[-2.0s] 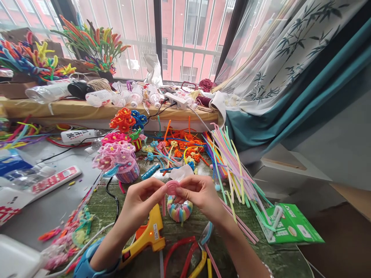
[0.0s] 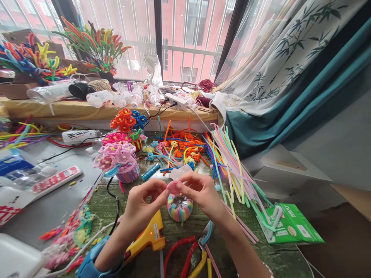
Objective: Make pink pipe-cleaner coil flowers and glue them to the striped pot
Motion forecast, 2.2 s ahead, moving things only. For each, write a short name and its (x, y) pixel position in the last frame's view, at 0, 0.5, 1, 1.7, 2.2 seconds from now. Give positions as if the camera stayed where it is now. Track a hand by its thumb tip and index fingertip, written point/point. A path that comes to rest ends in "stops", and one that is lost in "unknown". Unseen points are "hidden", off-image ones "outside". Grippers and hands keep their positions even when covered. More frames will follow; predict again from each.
pink pipe-cleaner coil: (174, 188) (176, 189) (175, 189) (175, 192) (170, 201)
left hand: (171, 191)/(170, 194) (173, 191)/(171, 196) (173, 192)/(171, 195) (173, 194)/(171, 200) (171, 199)/(168, 208)
right hand: (175, 185)/(176, 185) (175, 186)/(176, 186) (174, 187)/(175, 181) (173, 190)/(175, 192) (170, 205)/(171, 201)

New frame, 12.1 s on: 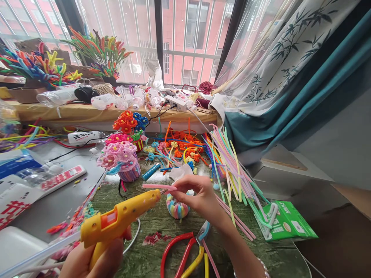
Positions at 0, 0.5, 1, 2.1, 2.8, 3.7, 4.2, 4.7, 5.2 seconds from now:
pink pipe-cleaner coil: (172, 189) (172, 189) (172, 193) (169, 199) (169, 195) (170, 198) (171, 196) (172, 191) (172, 190)
right hand: (168, 194)/(170, 193) (170, 194)/(171, 191) (172, 194)/(174, 193) (167, 205)/(171, 201) (170, 197)/(174, 196) (174, 188)/(174, 199) (172, 190)/(173, 189) (169, 188)/(171, 190) (166, 193)/(170, 197)

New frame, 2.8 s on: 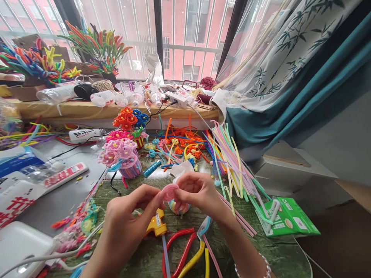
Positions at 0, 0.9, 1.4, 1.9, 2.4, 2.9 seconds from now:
pink pipe-cleaner coil: (169, 192) (170, 195) (171, 193) (172, 188) (172, 187) (173, 182)
left hand: (165, 197)/(166, 204) (167, 197)/(165, 205) (171, 192)/(167, 200) (172, 185)/(170, 195) (170, 186)/(167, 195) (169, 182)/(169, 189)
right hand: (170, 194)/(174, 192) (174, 185)/(174, 195) (172, 187)/(173, 186) (169, 184)/(171, 187) (166, 190)/(171, 193) (166, 185)/(171, 187)

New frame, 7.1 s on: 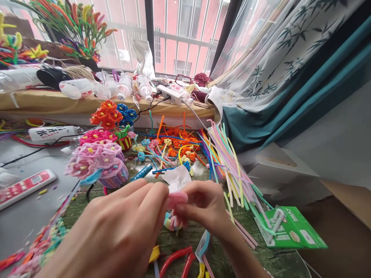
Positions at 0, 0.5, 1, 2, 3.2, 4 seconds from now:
pink pipe-cleaner coil: (176, 199) (170, 197) (171, 200) (171, 205) (171, 212) (172, 209)
right hand: (171, 218)/(173, 208) (165, 199)/(165, 203) (166, 202)/(165, 207) (168, 204)/(171, 209) (167, 207)/(170, 209) (166, 207)/(168, 208)

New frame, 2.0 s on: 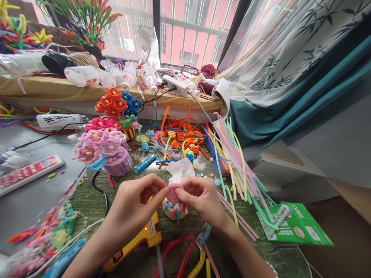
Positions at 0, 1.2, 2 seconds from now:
left hand: (171, 190)/(168, 198) (173, 195)/(169, 207) (171, 194)/(169, 205)

